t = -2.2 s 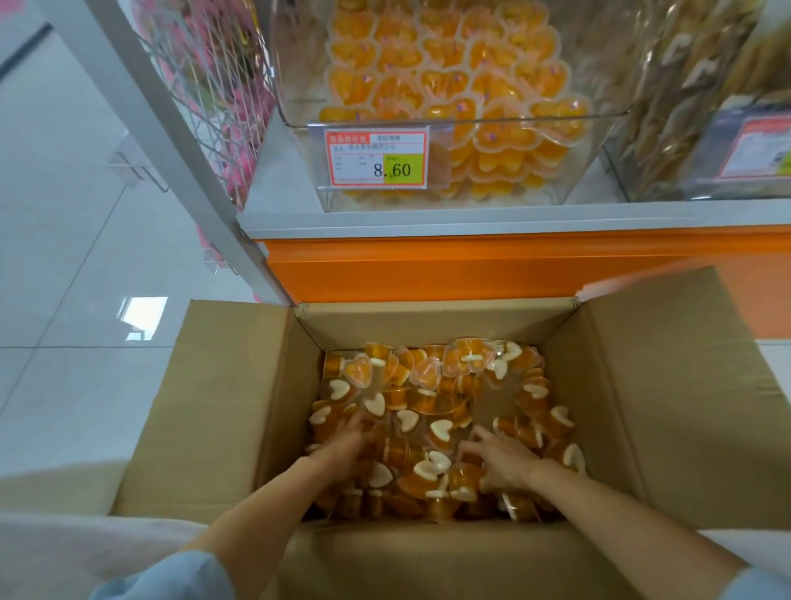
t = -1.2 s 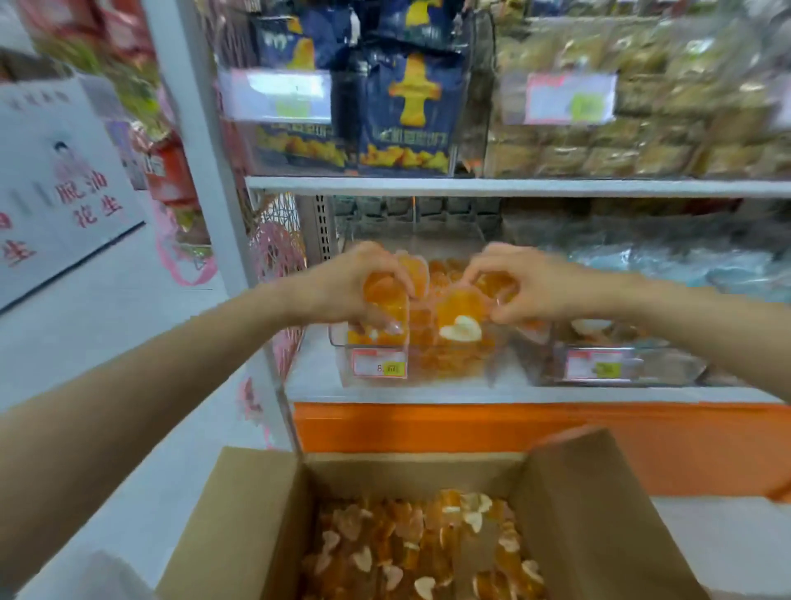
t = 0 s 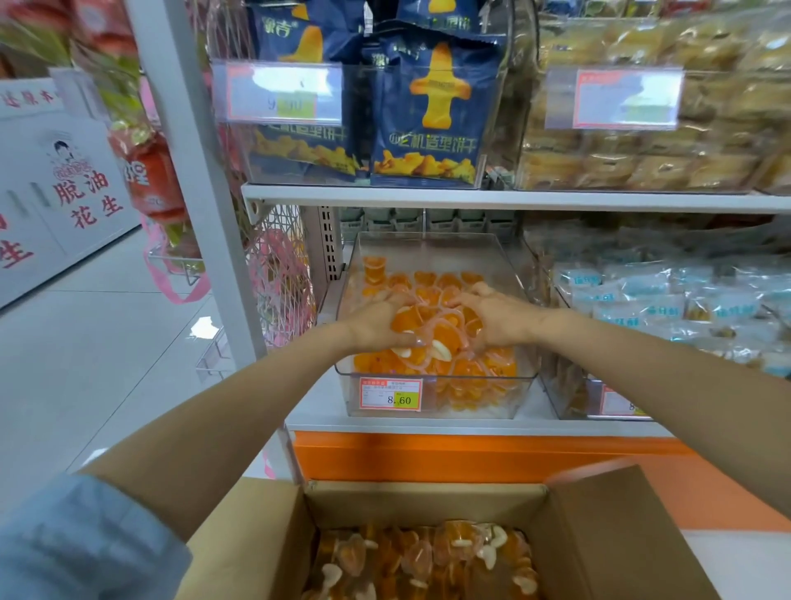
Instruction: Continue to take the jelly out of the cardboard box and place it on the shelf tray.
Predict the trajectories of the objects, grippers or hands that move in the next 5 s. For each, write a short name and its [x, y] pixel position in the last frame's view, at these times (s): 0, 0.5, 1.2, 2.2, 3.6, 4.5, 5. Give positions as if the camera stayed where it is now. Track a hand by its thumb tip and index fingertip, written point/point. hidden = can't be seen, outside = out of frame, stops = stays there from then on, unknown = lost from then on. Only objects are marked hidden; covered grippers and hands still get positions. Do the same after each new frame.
heart-shaped orange jelly cup: hidden [489, 293] [401, 283] [396, 266] stops
heart-shaped orange jelly cup: hidden hidden hidden hidden [411, 298] [403, 270] [429, 263]
left hand: [424, 338]/[418, 295] [407, 326]/[404, 297] [397, 306]/[393, 295] [340, 319]/[345, 300] [359, 296]/[361, 288] [396, 287]/[389, 283] [366, 300]/[392, 286]
right hand: [463, 356]/[444, 299] [459, 270]/[476, 269] [406, 291]/[401, 276] [399, 267]/[407, 263] [418, 306]/[399, 302] [419, 275]/[422, 268] [432, 260]/[435, 258]

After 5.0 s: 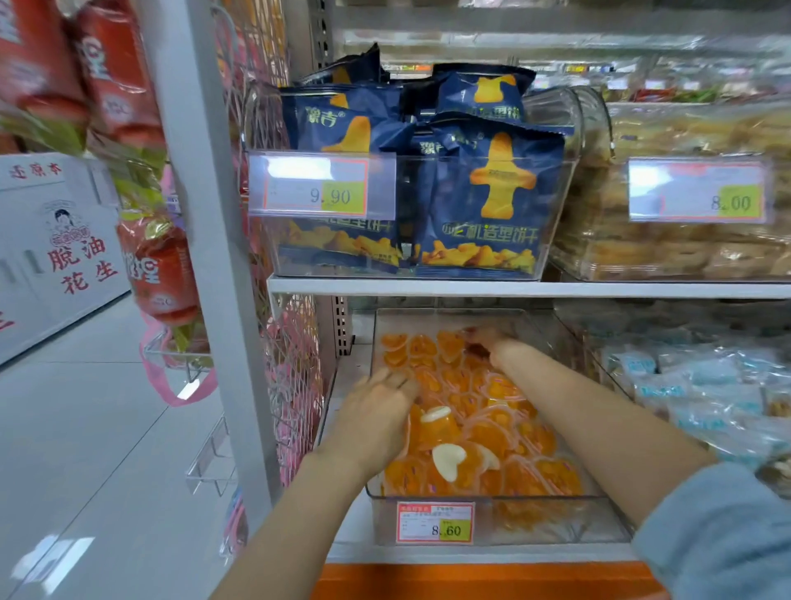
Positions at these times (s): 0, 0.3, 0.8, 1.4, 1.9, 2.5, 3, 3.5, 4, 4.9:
heart-shaped orange jelly cup: hidden hidden [412, 421] [459, 388] [492, 326] [479, 345] stops
heart-shaped orange jelly cup: [438, 426] [438, 426] [438, 426] [438, 426] [442, 420] [439, 416] [433, 393] [468, 390] [481, 387] [503, 331]
left hand: [399, 396]/[427, 378] [398, 399]/[422, 390] [392, 421]/[406, 414] [434, 392]/[439, 387] [453, 417]/[444, 400] [447, 412]/[441, 396] [442, 394]/[433, 372] [466, 373]/[481, 395] [478, 381]/[472, 392] [438, 379]/[441, 379]
right hand: [457, 337]/[461, 335] [446, 341]/[456, 339] [444, 339]/[456, 345] [457, 365]/[447, 361] [484, 316]/[485, 319] [473, 335]/[476, 340] [486, 320]/[501, 322] [477, 391]/[461, 360] [487, 413]/[473, 355] [497, 351]/[495, 324]

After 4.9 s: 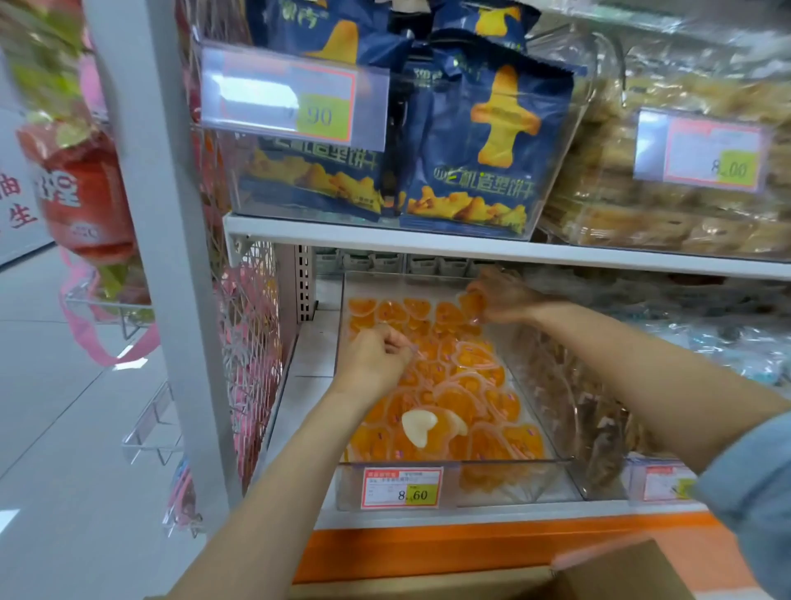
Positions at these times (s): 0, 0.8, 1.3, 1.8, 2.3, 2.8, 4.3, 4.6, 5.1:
heart-shaped orange jelly cup: [424, 429] [424, 429] [424, 429] [424, 429] [424, 429] [424, 429] [444, 358] [458, 351] [466, 352]
left hand: [410, 345]/[413, 345] [412, 346]/[419, 351] [413, 347]/[419, 347] [448, 327]/[443, 302] [442, 324]/[446, 302] [427, 386]/[424, 371] [416, 342]/[423, 343] [441, 339]/[440, 335] [464, 355]/[463, 340]
right hand: [467, 320]/[465, 294] [476, 313]/[466, 302] [475, 315]/[469, 296] [479, 309]/[473, 303] [470, 314]/[465, 322] [479, 365]/[460, 335] [456, 352]/[447, 325] [465, 376]/[460, 324] [485, 371]/[465, 312]

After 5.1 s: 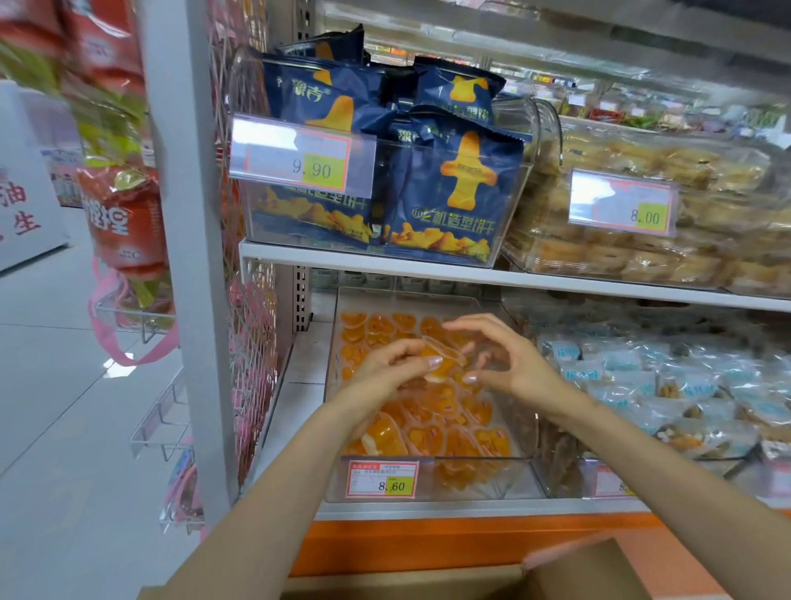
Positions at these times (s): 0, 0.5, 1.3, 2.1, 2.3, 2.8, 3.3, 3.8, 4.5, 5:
heart-shaped orange jelly cup: [442, 361] [435, 366] [440, 342] stops
heart-shaped orange jelly cup: [436, 398] [437, 397] [438, 395] [424, 382] [416, 369] [407, 358] [412, 344] [427, 340] stops
heart-shaped orange jelly cup: [381, 437] [381, 437] [381, 437] [381, 437] [381, 437] [381, 437] [381, 437] [381, 437] [410, 393] [400, 373]
left hand: [439, 363]/[440, 351] [434, 341]/[447, 365] [440, 404]/[438, 373] [420, 374]/[414, 372] [409, 370]/[400, 365] [403, 369]/[381, 349] [402, 348]/[407, 344] [406, 355]/[402, 352] [419, 417]/[413, 369] [407, 391]/[393, 349]
right hand: [457, 377]/[440, 326] [439, 392]/[426, 332] [434, 355]/[427, 319] [441, 336]/[440, 317] [447, 358]/[442, 348] [460, 374]/[454, 365] [470, 369]/[466, 364] [463, 368]/[456, 361] [430, 390]/[417, 378] [423, 382]/[416, 376]

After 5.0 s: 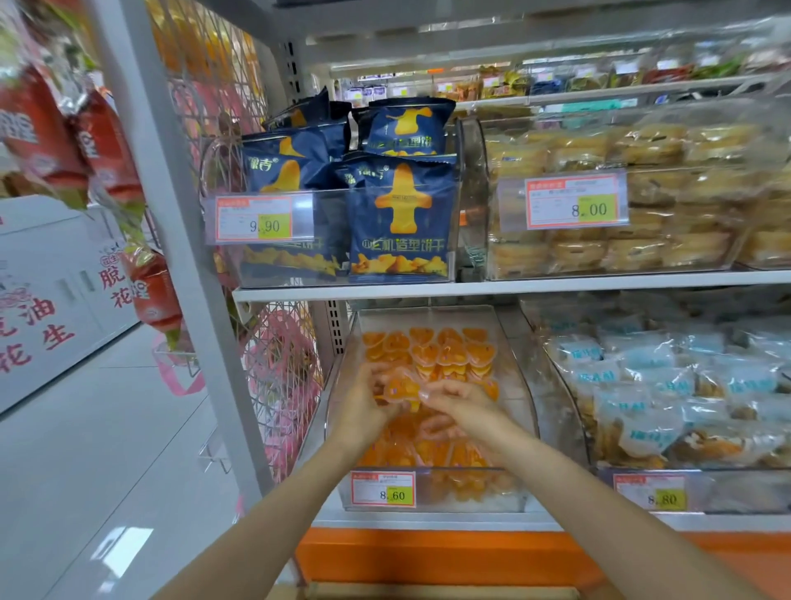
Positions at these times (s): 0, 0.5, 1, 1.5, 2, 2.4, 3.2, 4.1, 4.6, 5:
heart-shaped orange jelly cup: [402, 387] [392, 361] [397, 359] [391, 344] [390, 341] [391, 343] [393, 340] hidden hidden hidden
left hand: [408, 405]/[393, 366] [399, 375]/[379, 351] [377, 366]/[387, 336] [395, 348]/[404, 332] [393, 344]/[395, 343] [391, 343]/[395, 343] [394, 347]/[399, 336] outside outside outside
right hand: [418, 395]/[414, 390] [448, 382]/[440, 377] [443, 389]/[437, 388] [404, 364]/[393, 341] [392, 373]/[395, 358] [405, 390]/[404, 373] [433, 362]/[428, 337] outside outside outside

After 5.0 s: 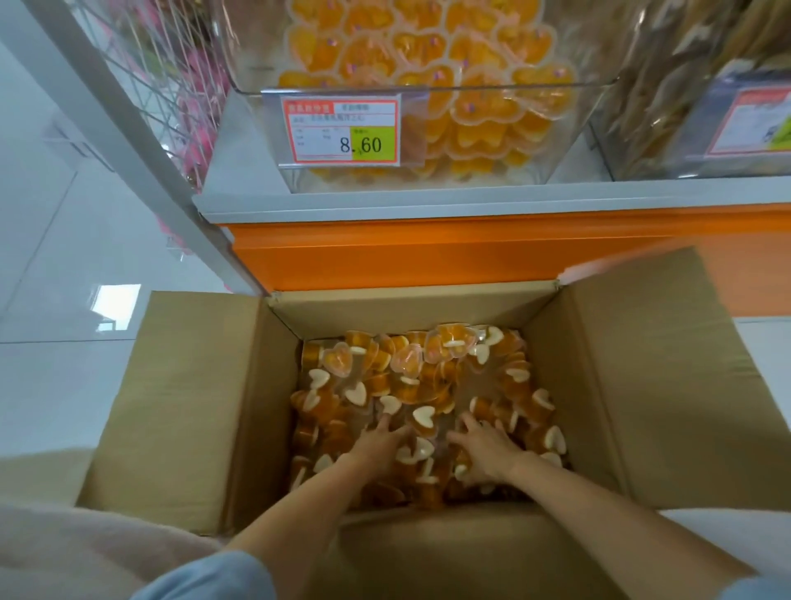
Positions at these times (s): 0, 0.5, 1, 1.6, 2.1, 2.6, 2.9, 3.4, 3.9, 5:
handful of orange jelly cups: [405, 458] [407, 449] [424, 208] [461, 13] hidden hidden hidden hidden hidden hidden
heart-shaped orange jelly cup: [460, 463] [455, 439] [687, 124] outside outside outside outside outside outside outside
left hand: [404, 465]/[417, 429] [402, 460]/[418, 426] [422, 280]/[473, 165] [472, 43]/outside outside outside outside outside outside outside
right hand: [459, 474]/[441, 433] [451, 459]/[432, 416] [618, 238]/[591, 123] [517, 32]/outside outside outside outside outside [278, 30]/outside outside

